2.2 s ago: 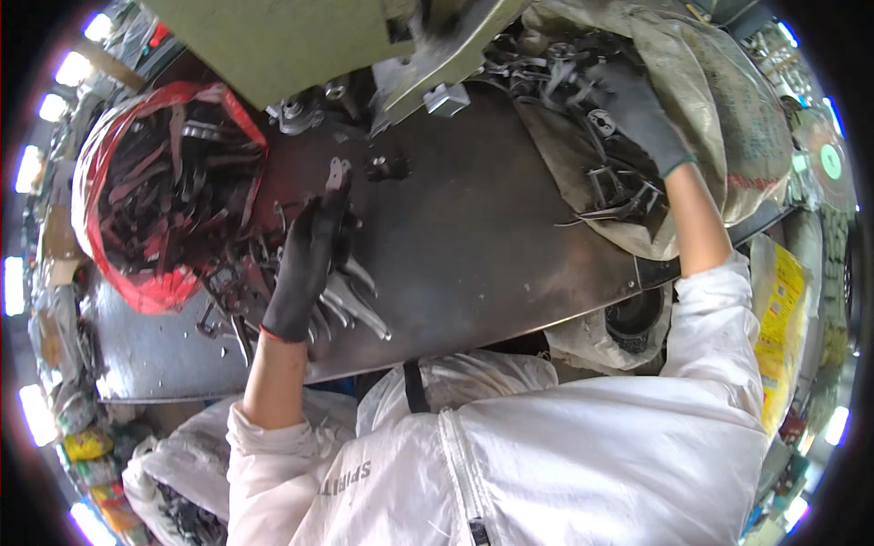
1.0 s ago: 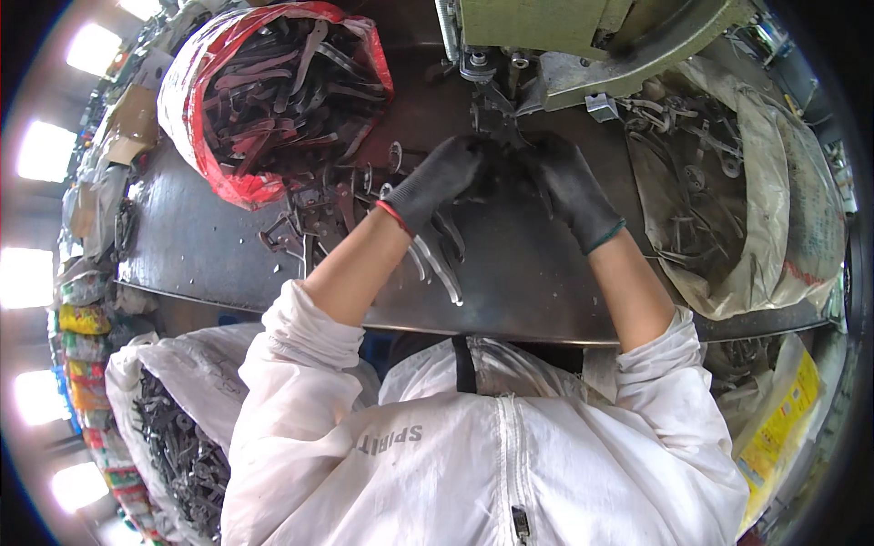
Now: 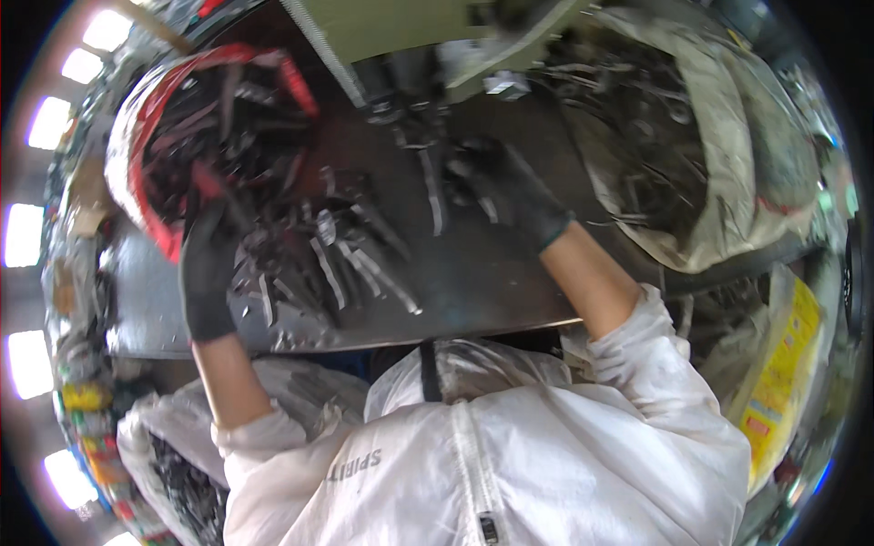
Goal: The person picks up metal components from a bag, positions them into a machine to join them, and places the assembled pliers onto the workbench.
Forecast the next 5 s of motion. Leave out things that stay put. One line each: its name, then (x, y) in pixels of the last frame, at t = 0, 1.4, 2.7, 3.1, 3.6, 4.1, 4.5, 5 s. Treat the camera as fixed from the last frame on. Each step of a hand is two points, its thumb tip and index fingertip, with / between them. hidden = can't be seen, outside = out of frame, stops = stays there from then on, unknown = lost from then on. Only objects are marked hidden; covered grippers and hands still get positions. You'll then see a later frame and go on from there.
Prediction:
metal pliers body: (448, 153) hidden (360, 160) (360, 160) hidden hidden hidden hidden
metal pliers body: hidden (483, 130) (442, 135) (451, 143) (453, 152) hidden hidden hidden
curved metal lever handle: (221, 194) (410, 144) (416, 141) (412, 169) (426, 184) hidden hidden hidden
metal pliers body: hidden hidden hidden hidden hidden hidden (575, 92) (444, 128)
curved metal lever handle: hidden hidden hidden (345, 167) (361, 181) (421, 164) (397, 149) (412, 130)
left hand: (215, 205)/(217, 179) (399, 160)/(406, 167) (408, 173)/(409, 157) (351, 174)/(353, 176) (364, 182)/(373, 177) (419, 174)/(417, 160) (392, 158)/(387, 152) (409, 138)/(416, 138)
right hand: (455, 164)/(450, 164) (490, 142)/(482, 121) (446, 151)/(445, 136) (451, 155)/(450, 138) (456, 166)/(451, 156) (520, 131)/(519, 120) (578, 119)/(579, 106) (450, 144)/(448, 125)

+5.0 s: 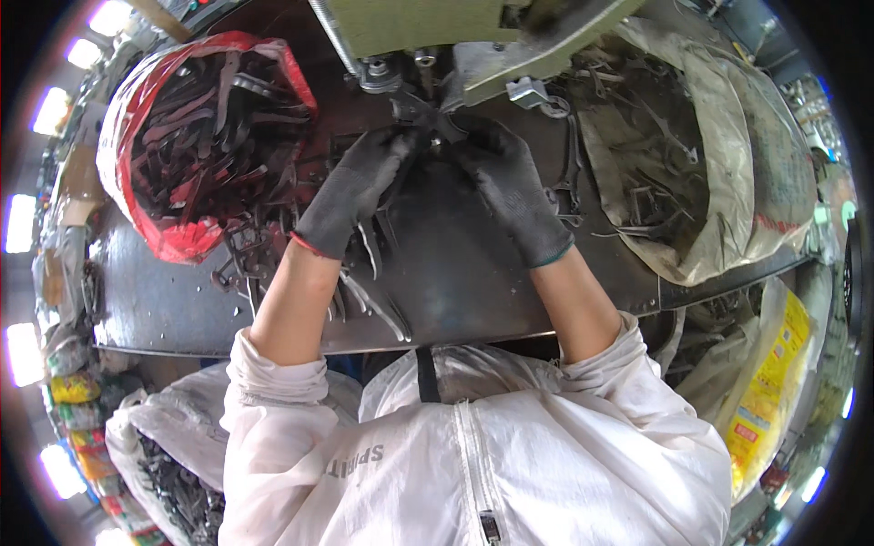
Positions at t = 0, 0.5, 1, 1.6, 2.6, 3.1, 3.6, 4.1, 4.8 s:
metal pliers body: (451, 130) (457, 140) (450, 149) hidden hidden (377, 222) (377, 222) hidden hidden
curved metal lever handle: (417, 130) (415, 169) (432, 184) hidden hidden hidden hidden hidden hidden
metal pliers body with round disc: hidden hidden hidden hidden (445, 136) (448, 141) (454, 150) (502, 173) hidden
curved metal lever handle: hidden hidden hidden (475, 163) (411, 136) (411, 174) (440, 186) hidden hidden
curved metal lever handle: hidden hidden hidden hidden hidden hidden hidden (487, 166) (395, 147)
left hand: (414, 139)/(420, 138) (260, 149)/(250, 134) (203, 173)/(191, 171) (449, 194)/(450, 155) (413, 160)/(417, 156) (225, 180)/(213, 171) (198, 167)/(185, 152) (456, 201)/(463, 159) (395, 153)/(393, 155)
right hand: (458, 148)/(455, 127) (462, 159)/(458, 144) (461, 178)/(453, 152) (504, 165)/(492, 150) (448, 150)/(441, 139) (454, 149)/(450, 139) (457, 159)/(450, 158) (518, 161)/(508, 161) (535, 168)/(530, 142)

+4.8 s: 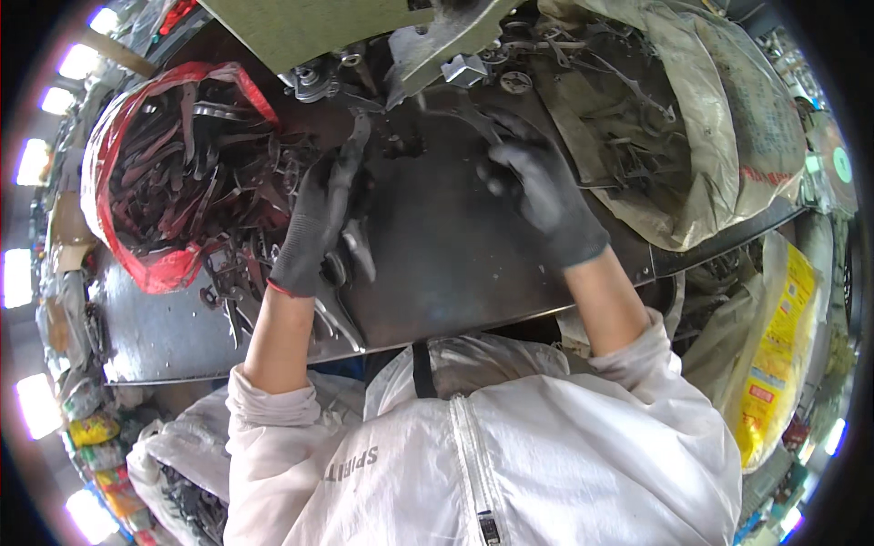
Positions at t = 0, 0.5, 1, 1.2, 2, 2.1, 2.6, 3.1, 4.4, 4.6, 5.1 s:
metal pliers body: (478, 126) (399, 130) (408, 133) (405, 137) hidden hidden hidden hidden (333, 212) stops
curved metal lever handle: (352, 150) (368, 138) (371, 172) (365, 176) hidden hidden hidden hidden hidden hidden hidden
metal pliers body: hidden hidden hidden hidden hidden hidden (525, 107) (424, 117) (404, 133) (404, 135) (421, 140)
curved metal lever handle: hidden hidden hidden hidden (392, 171) (385, 169) (362, 143) (377, 136) (377, 175) (389, 177) (410, 175)
beige woven sack of parts: (669, 120) (669, 120) (669, 120) (669, 120) (669, 120) (697, 146) (665, 113) stops
left hand: (352, 156)/(353, 157) (371, 152)/(374, 144) (214, 203)/(198, 191) (214, 204)/(198, 192) (387, 197)/(383, 164) (372, 195)/(369, 163) (356, 152)/(367, 153) (366, 146)/(373, 140) (220, 227)/(210, 206) (214, 221)/(203, 203) (211, 224)/(200, 199)
right hand: (492, 148)/(485, 122) (411, 149)/(403, 126) (414, 145)/(413, 131) (411, 148)/(410, 134) (525, 180)/(527, 167) (603, 191)/(609, 184) (540, 143)/(540, 118) (423, 122)/(420, 117) (410, 143)/(409, 138) (414, 148)/(407, 138) (421, 153)/(416, 146)

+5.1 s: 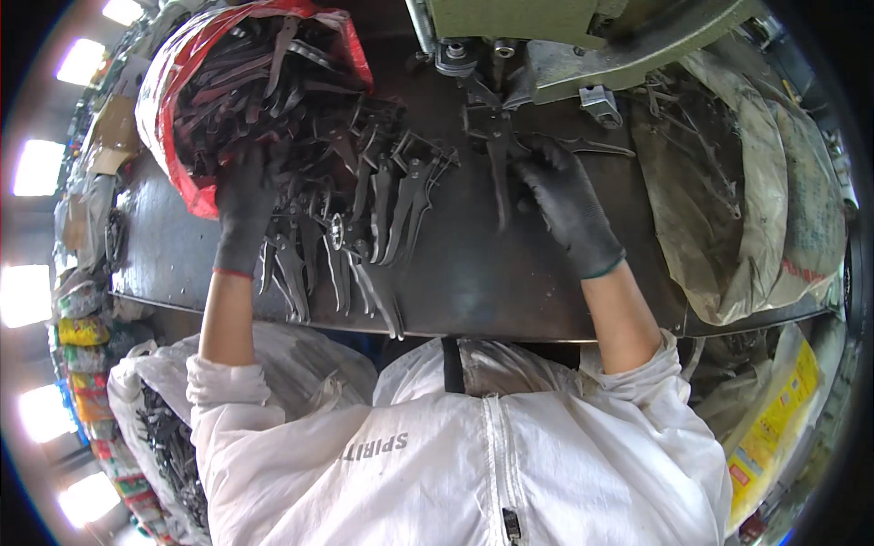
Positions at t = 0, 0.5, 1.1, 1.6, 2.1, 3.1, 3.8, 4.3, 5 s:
metal pliers body with round disc: hidden hidden hidden hidden (541, 121) (496, 139) (516, 150) (395, 154) (395, 154)
curved metal lever handle: hidden hidden hidden hidden (479, 126) (462, 169) (473, 196) hidden hidden
curved metal lever handle: hidden hidden hidden hidden hidden hidden (459, 152) (495, 160) (457, 125)
left hand: (272, 168)/(267, 140) (284, 161)/(287, 129) (506, 180)/(513, 156) (449, 177)/(452, 150) (469, 146)/(462, 142) (315, 149)/(310, 124) (459, 191)/(444, 160) (479, 188)/(478, 158) (457, 142)/(465, 152)
right hand: (517, 160)/(511, 152) (540, 179)/(532, 149) (604, 171)/(594, 157) (599, 179)/(586, 156) (545, 134)/(532, 123) (510, 149)/(502, 136) (511, 161)/(506, 157) (686, 107)/(686, 86) (607, 136)/(602, 124)

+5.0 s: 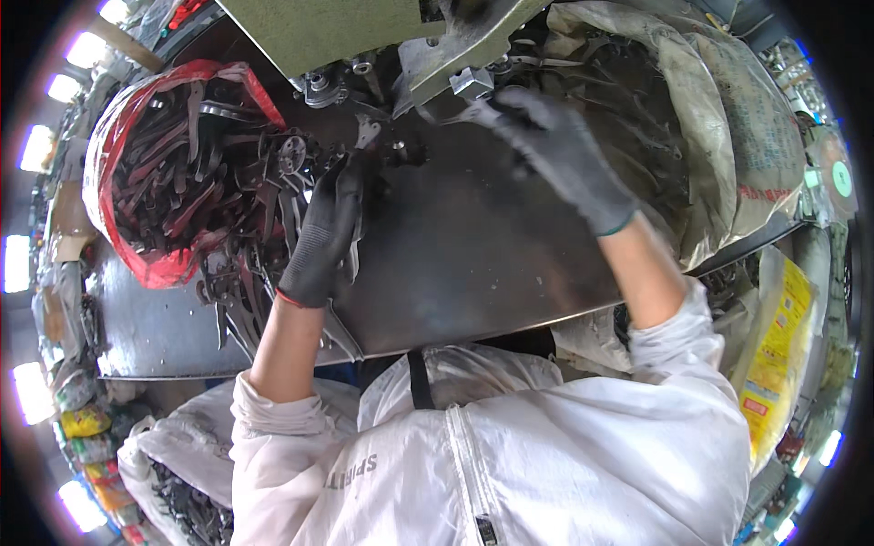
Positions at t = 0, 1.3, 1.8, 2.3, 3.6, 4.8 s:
metal pliers body: (485, 116) (427, 140) (427, 153) (380, 171) (374, 225) (402, 226)
curved metal lever handle: (363, 143) (387, 174) (413, 188) (351, 208) hidden hidden
curved metal lever handle: hidden hidden hidden hidden (374, 144) (408, 164)
left hand: (364, 160)/(379, 167) (241, 176)/(234, 171) (194, 208)/(183, 190) (189, 218)/(187, 197) (368, 166)/(365, 152) (418, 251)/(373, 184)
right hand: (511, 114)/(505, 104) (431, 151)/(424, 140) (428, 168)/(421, 153) (408, 165)/(404, 147) (423, 139)/(417, 125) (421, 151)/(411, 139)

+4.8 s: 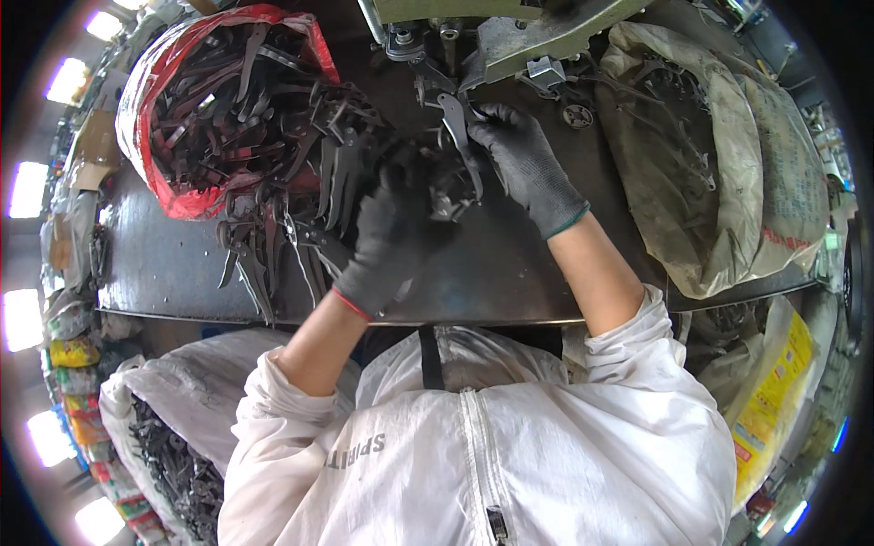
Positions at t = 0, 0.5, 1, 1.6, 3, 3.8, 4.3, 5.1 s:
metal pliers body: (444, 198) (437, 230) (471, 268) (463, 279) (463, 279) (464, 277) (486, 283) (309, 308)
metal pliers body with round disc: (471, 120) (471, 121) (472, 121) (473, 117) (471, 121) (470, 114) (467, 130) (442, 169)
curved metal lever handle: (460, 139) (458, 140) (464, 138) (461, 140) (450, 146) (431, 143) (447, 158) hidden
left hand: (455, 226)/(422, 152) (427, 184)/(396, 143) (477, 222)/(468, 193) (426, 136)/(427, 123) (430, 191)/(418, 148) (458, 320)/(429, 257) (465, 308)/(462, 257) (314, 356)/(314, 341)
right hand: (476, 129)/(467, 117) (474, 128)/(466, 120) (476, 122)/(468, 116) (475, 133)/(466, 123) (476, 134)/(474, 124) (477, 125)/(471, 112) (474, 137)/(465, 137) (474, 179)/(451, 161)

